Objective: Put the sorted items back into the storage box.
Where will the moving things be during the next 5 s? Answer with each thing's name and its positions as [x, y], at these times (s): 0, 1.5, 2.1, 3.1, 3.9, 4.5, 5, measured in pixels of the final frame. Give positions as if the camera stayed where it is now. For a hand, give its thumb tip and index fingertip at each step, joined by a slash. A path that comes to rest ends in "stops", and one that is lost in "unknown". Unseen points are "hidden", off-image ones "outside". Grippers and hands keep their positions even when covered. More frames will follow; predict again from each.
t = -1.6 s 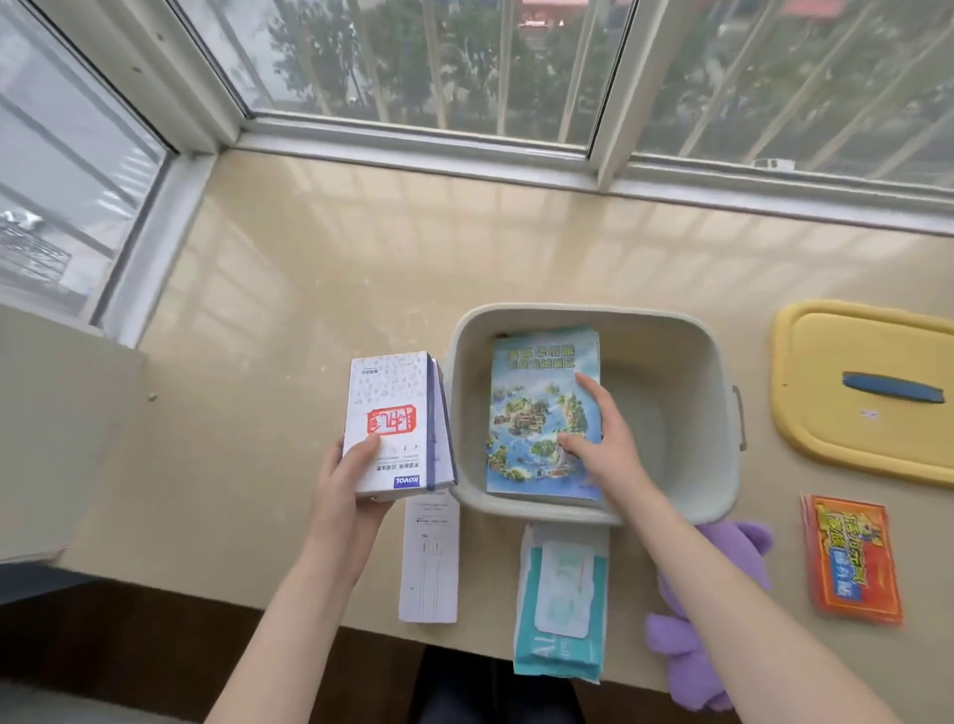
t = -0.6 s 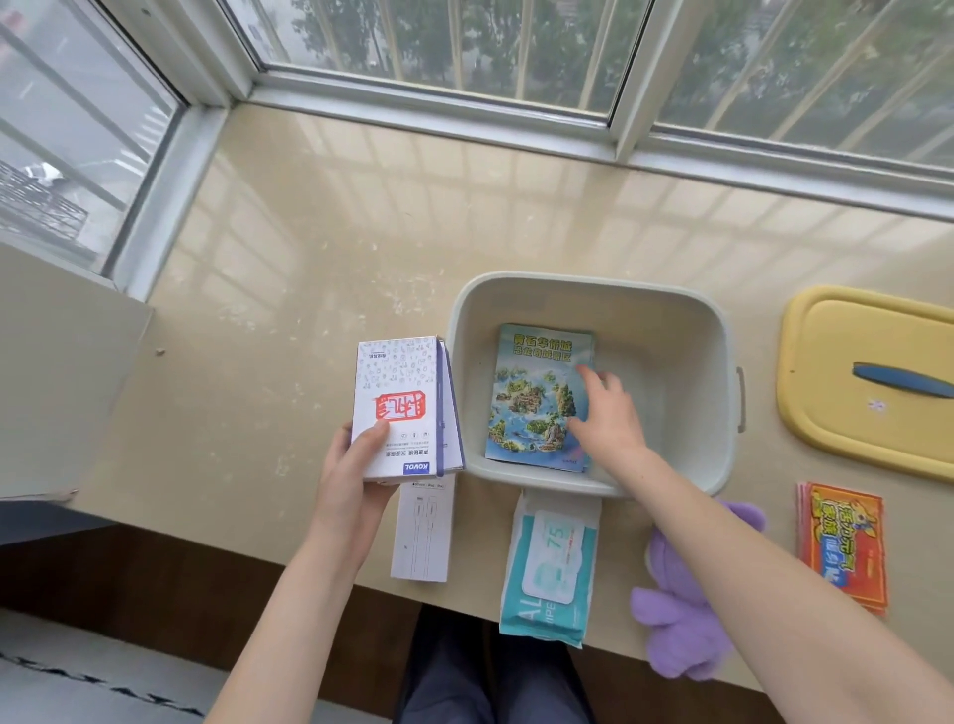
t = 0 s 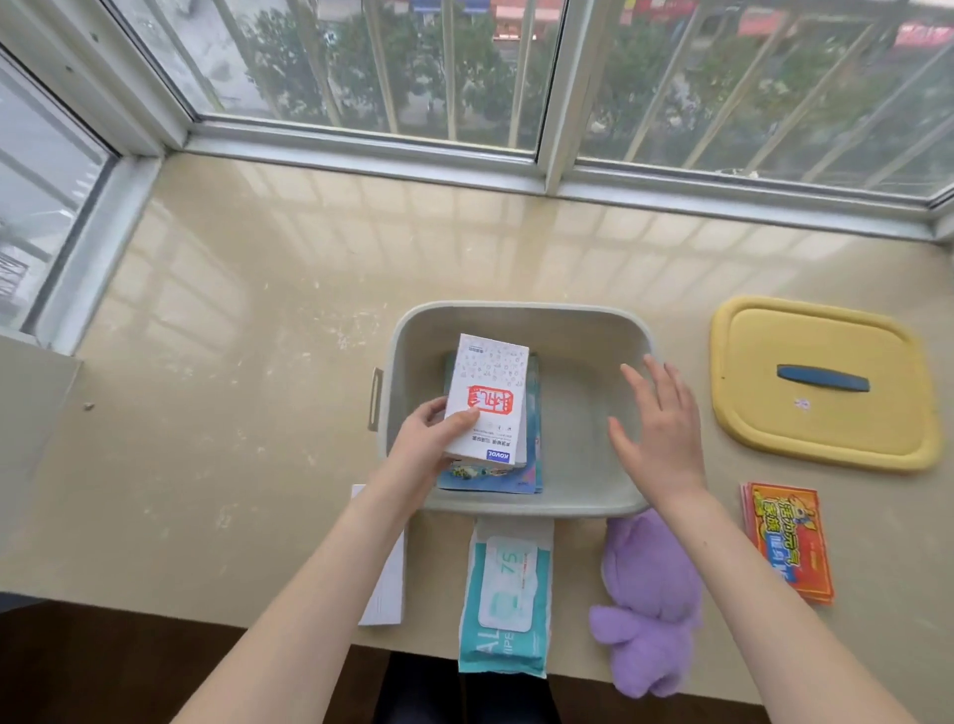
white and blue boxes with red logo: [487, 400] [513, 391] stops
white cable boxes: [386, 582] [386, 582] [386, 582] [386, 582] [373, 554] [394, 556] [427, 564]
left hand: [482, 414]/[461, 404] [507, 404]/[491, 395] [488, 395]/[473, 385] outside/[287, 660] [367, 571]/[339, 536] [403, 563]/[378, 537] [434, 579]/[409, 545]
right hand: [615, 422]/[627, 371] [624, 426]/[634, 365] [622, 427]/[628, 372] [603, 675]/[612, 599] [506, 596]/[530, 540] [492, 590]/[542, 534] [488, 594]/[541, 533]

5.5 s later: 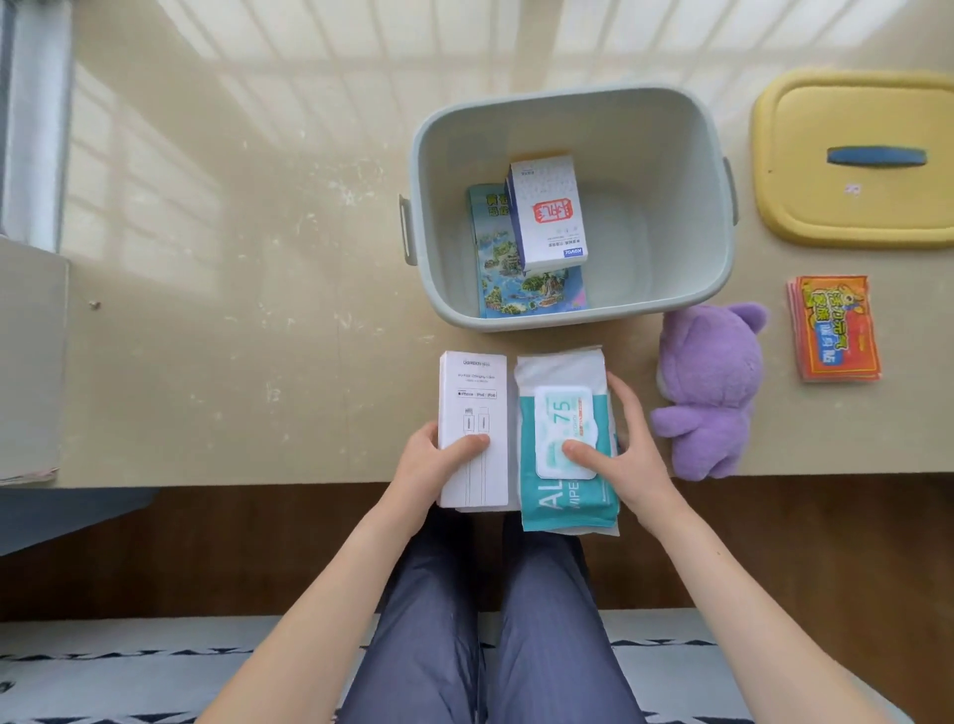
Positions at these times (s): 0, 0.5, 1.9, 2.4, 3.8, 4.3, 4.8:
white cable boxes: [474, 428] [449, 357] [508, 213] [502, 224] [548, 193] [555, 197] [555, 197]
teal wet wipe packs: [566, 440] [705, 406] [644, 183] [628, 205] [637, 216] stops
left hand: [489, 439]/[470, 426] [463, 396]/[453, 363] [532, 193]/[515, 199] [521, 207]/[509, 213] [542, 200]/[524, 172] [532, 191]/[511, 168] [521, 248]/[494, 189]
right hand: [562, 445]/[599, 378] [729, 409]/[797, 316] [626, 203]/[664, 122] [602, 223]/[642, 153] [570, 201]/[576, 173] [598, 183]/[600, 150] [837, 220]/[835, 151]

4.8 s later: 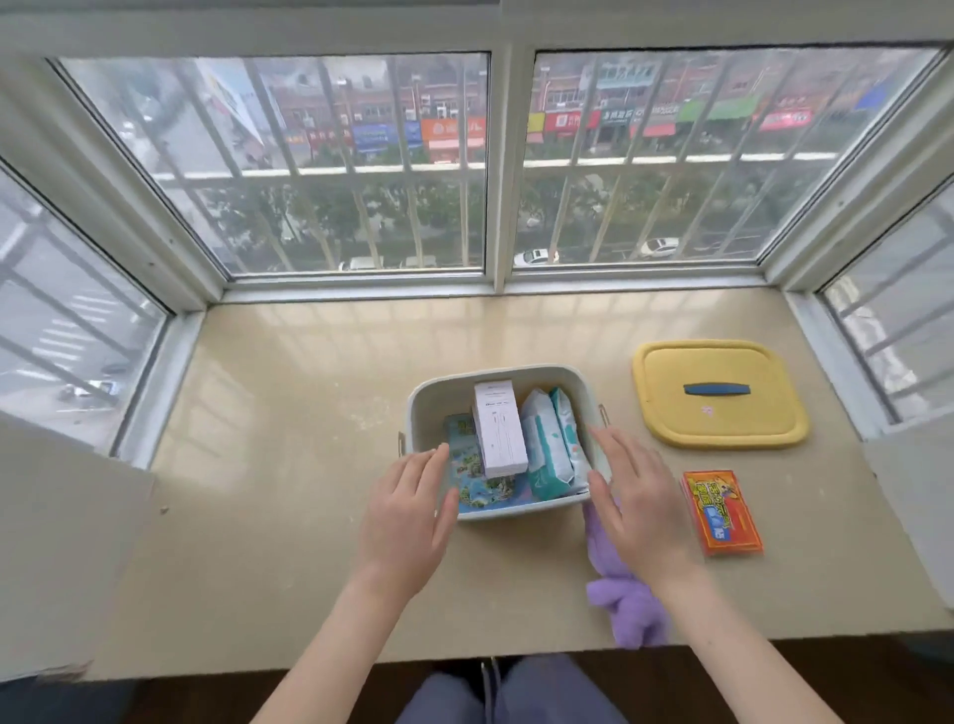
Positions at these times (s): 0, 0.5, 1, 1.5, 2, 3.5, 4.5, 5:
purple plush toy: [620, 582] [620, 582] [620, 582] [624, 551] [645, 541] [481, 592] [419, 476] [447, 436]
orange heat patch packets: [723, 511] [723, 511] [723, 511] [718, 508] [716, 510] [678, 540] [563, 474] [555, 439]
left hand: [450, 487]/[441, 455] [471, 583]/[459, 556] [656, 584]/[620, 535] [660, 554]/[607, 515] [670, 544]/[618, 502] [494, 611]/[412, 572] [427, 482]/[376, 438] [455, 436]/[418, 396]
right hand: [595, 468]/[597, 433] [721, 631]/[729, 597] [805, 575]/[819, 527] [732, 524]/[734, 498] [711, 522]/[724, 490] [691, 573]/[707, 520] [566, 493]/[580, 456] [557, 450]/[570, 419]

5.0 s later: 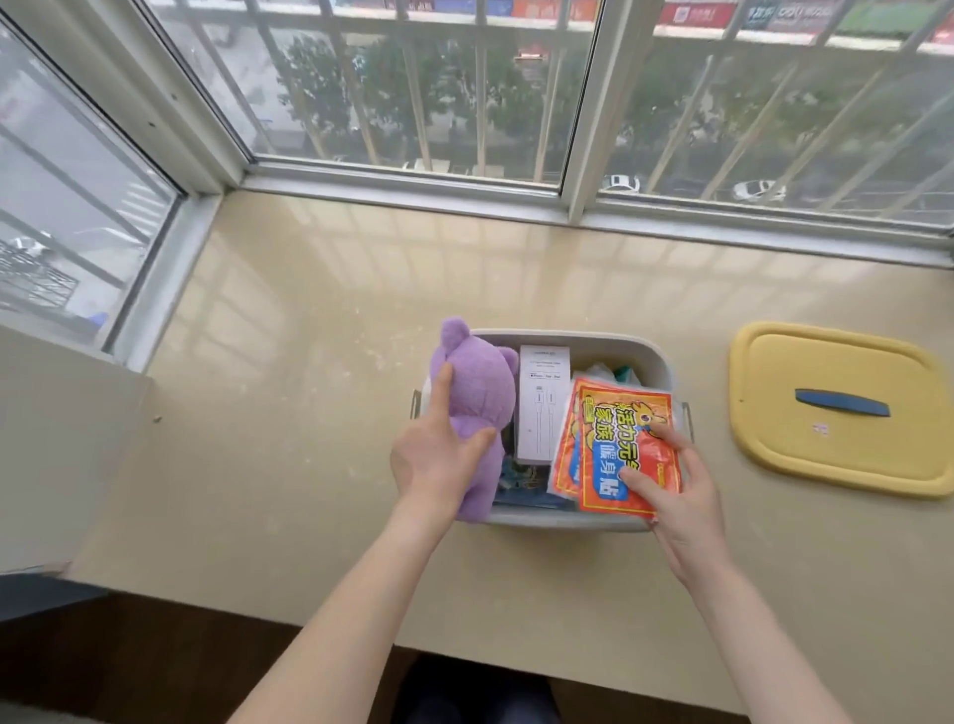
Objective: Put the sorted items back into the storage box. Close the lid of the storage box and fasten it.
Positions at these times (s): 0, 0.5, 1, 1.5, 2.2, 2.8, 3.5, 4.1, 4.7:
orange heat patch packets: [617, 448] [610, 440] [611, 428] [542, 457] [539, 480] [556, 497] stops
left hand: [482, 421]/[442, 358] [501, 446]/[468, 387] [485, 439]/[466, 390] [429, 463]/[419, 429] [429, 454]/[414, 421] [429, 454]/[415, 420] [425, 454]/[417, 412] outside/[431, 632] outside/[902, 570]
right hand: [618, 471]/[646, 429] [610, 459]/[634, 420] [611, 453]/[632, 406] [581, 473]/[542, 440] [579, 492]/[532, 476] [577, 469]/[553, 443] [622, 452]/[620, 421] outside/[721, 710] outside

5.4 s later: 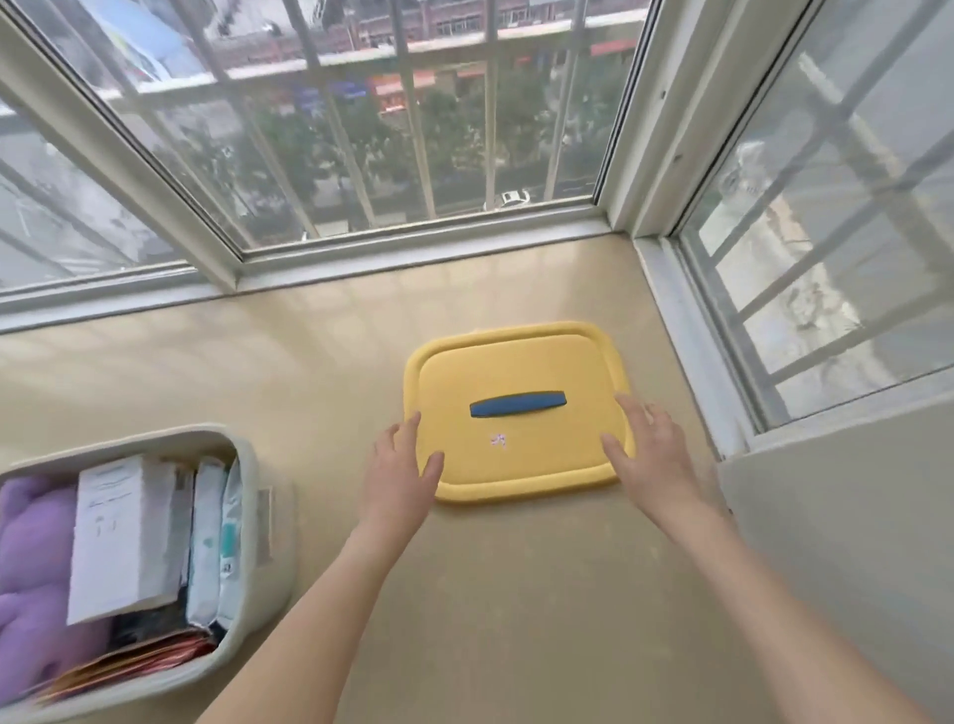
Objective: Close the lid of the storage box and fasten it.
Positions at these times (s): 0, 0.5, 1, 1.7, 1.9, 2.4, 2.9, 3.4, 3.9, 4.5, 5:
yellow lid with blue handle: [517, 409] [523, 414] [506, 399] outside outside [33, 627] [95, 568] [75, 574] stops
left hand: [437, 450]/[413, 410] [437, 450]/[416, 414] [322, 489]/[286, 409] outside outside outside outside outside outside outside outside
right hand: [605, 435]/[619, 397] [590, 444]/[619, 396] [646, 480]/[718, 374] outside/[119, 600] outside/[45, 671] [113, 690]/[215, 587] [161, 622]/[242, 539] [140, 620]/[198, 533] outside outside outside

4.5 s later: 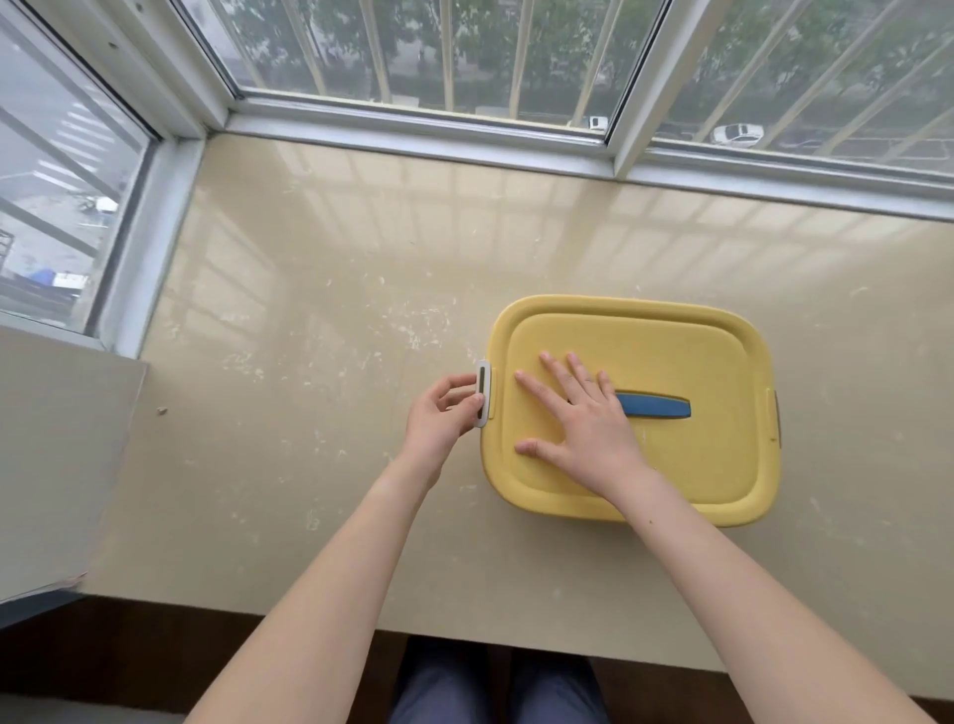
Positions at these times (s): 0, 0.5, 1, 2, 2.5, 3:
left hand: [479, 400]/[480, 385] [489, 398]/[483, 377] [496, 398]/[488, 375] [739, 445]/[737, 385] [736, 448]/[735, 384] [728, 449]/[733, 382]
right hand: [516, 438]/[522, 368] [516, 440]/[523, 367] [516, 440]/[524, 365] [754, 435]/[789, 396] [755, 438]/[767, 408] [750, 446]/[776, 408]

